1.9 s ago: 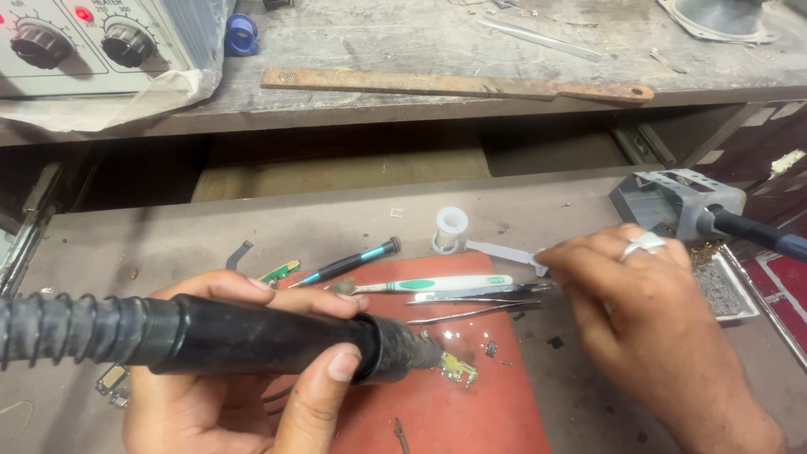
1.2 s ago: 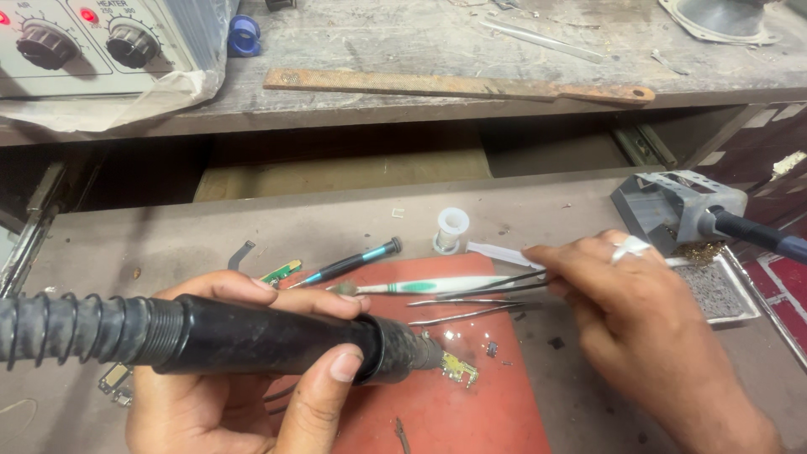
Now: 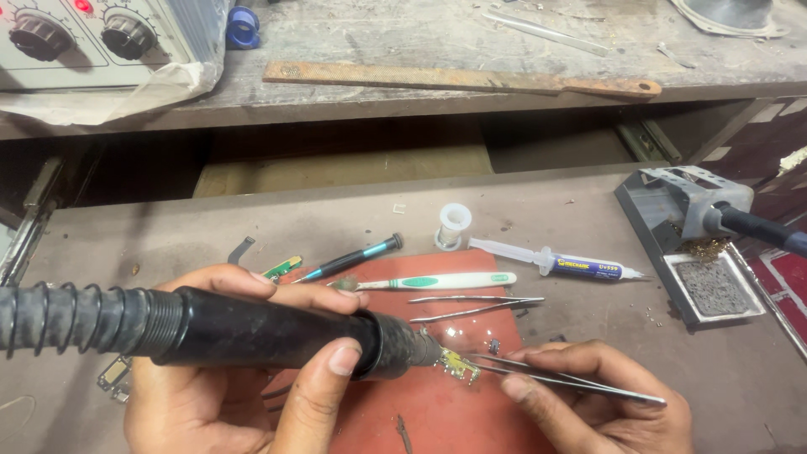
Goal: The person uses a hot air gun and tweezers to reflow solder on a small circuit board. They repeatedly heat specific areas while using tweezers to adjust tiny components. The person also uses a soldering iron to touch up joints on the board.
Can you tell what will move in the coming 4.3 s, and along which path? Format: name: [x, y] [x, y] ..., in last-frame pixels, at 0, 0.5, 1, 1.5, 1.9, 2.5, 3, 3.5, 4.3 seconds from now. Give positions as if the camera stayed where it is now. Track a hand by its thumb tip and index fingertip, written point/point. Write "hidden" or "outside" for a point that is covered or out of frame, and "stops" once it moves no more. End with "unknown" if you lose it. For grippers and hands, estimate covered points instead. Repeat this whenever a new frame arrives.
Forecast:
steel tweezers with perforated handles: [570, 380] [551, 391] stops
right hand: [519, 386]/[527, 364] [503, 395]/[520, 377] [502, 397]/[517, 379] [501, 393]/[515, 376] stops

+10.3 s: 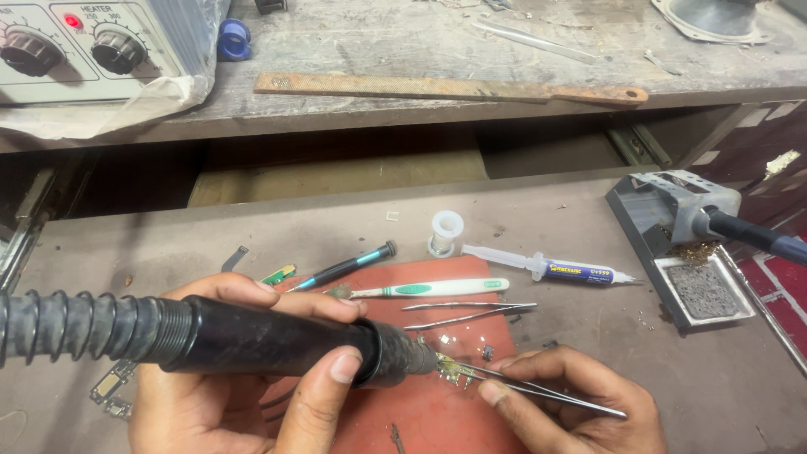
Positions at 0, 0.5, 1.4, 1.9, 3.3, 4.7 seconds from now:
black hot air gun: [271, 340] [271, 341] [272, 340] [273, 342] [259, 349] [297, 354]
left hand: [345, 341]/[262, 291] [342, 342]/[260, 289] [341, 339]/[262, 292] [344, 341]/[265, 290] [330, 346]/[247, 310] [346, 337]/[329, 314]

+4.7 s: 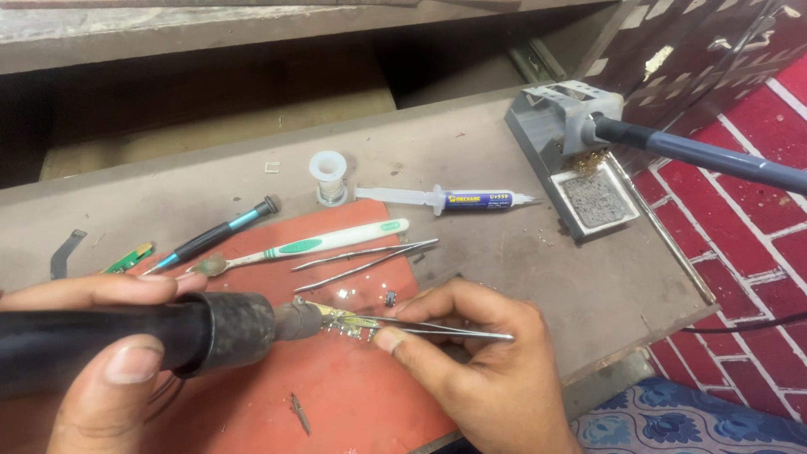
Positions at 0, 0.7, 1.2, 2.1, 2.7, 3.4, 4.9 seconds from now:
black hot air gun: [82, 347] [58, 349] [42, 353] [49, 352] [47, 350] [39, 346] [9, 343]
steel tweezers with perforated handles: [431, 328] [430, 329] [433, 328] [435, 328] [433, 328] [432, 327] [467, 285]
left hand: [155, 314]/[147, 287] [149, 319]/[8, 280] [144, 324]/[2, 278] [146, 322]/outside [167, 315]/[107, 274] [143, 311]/outside [136, 307]/outside
right hand: [391, 339]/[401, 327] [390, 341]/[400, 329] [390, 337]/[400, 324] [394, 338]/[402, 324] [390, 339]/[401, 324] [390, 338]/[401, 323] [418, 293]/[426, 275]

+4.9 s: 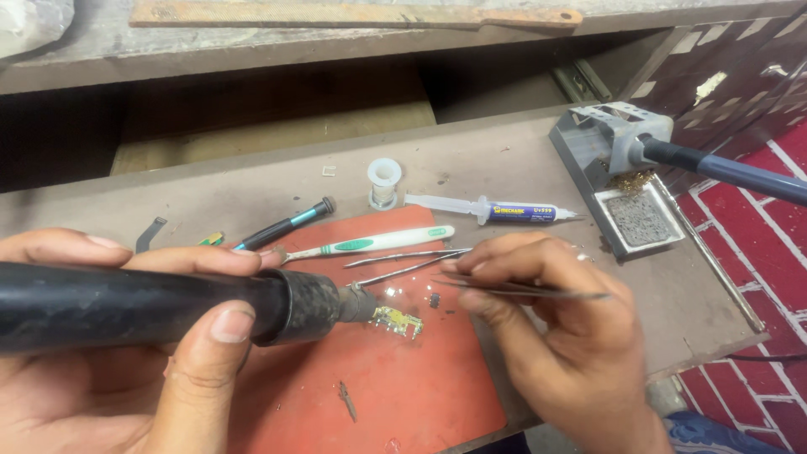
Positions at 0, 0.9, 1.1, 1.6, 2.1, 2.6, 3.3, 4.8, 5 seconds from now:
black hot air gun: [139, 309] [125, 298] [125, 300] [130, 299] [163, 295] [208, 295] [452, 275] [181, 410] [176, 415]
steel tweezers with perforated handles: [523, 289] [437, 255] [451, 268] [459, 266] [503, 265] stops
blue-handled soldering iron: [701, 163] [701, 163] [701, 163] [701, 163] [701, 163] [738, 166] outside [607, 319] [604, 333]
left hand: [233, 287]/[115, 251] [235, 286]/[96, 237] [237, 283]/[96, 238] [235, 281]/[95, 233] [267, 271]/[123, 223] [316, 270]/[164, 216] [570, 256]/[426, 198] [315, 374]/[228, 347] [279, 407]/[264, 339]
right hand: [471, 294]/[481, 277] [484, 273]/[463, 247] [495, 274]/[469, 253] [497, 263]/[495, 250] [634, 239]/[671, 228] [734, 166]/[760, 144] [785, 184]/outside [591, 310]/[560, 289] [540, 331]/[548, 306]

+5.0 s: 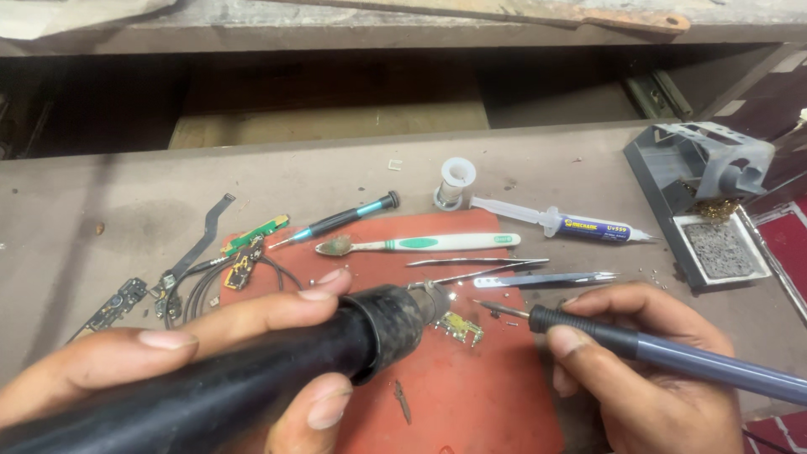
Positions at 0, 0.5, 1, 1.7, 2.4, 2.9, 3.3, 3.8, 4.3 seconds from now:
black hot air gun: [208, 393] [181, 398] [178, 390] [176, 392] [185, 398] [187, 403] [189, 402] [215, 402] [206, 398]
blue-handled soldering iron: [636, 347] [587, 346] [571, 335] [564, 335] stops
left hand: [305, 394]/[294, 326] [276, 362]/[176, 328] [276, 339]/[144, 320] [280, 346]/[144, 324] [288, 370]/[178, 341] [284, 386]/[211, 344] [293, 374]/[181, 340] [302, 381]/[228, 344] [302, 369]/[196, 333]
right hand: [566, 339]/[577, 315] [518, 344]/[518, 317] [501, 329]/[506, 305] [500, 341]/[496, 318] stops

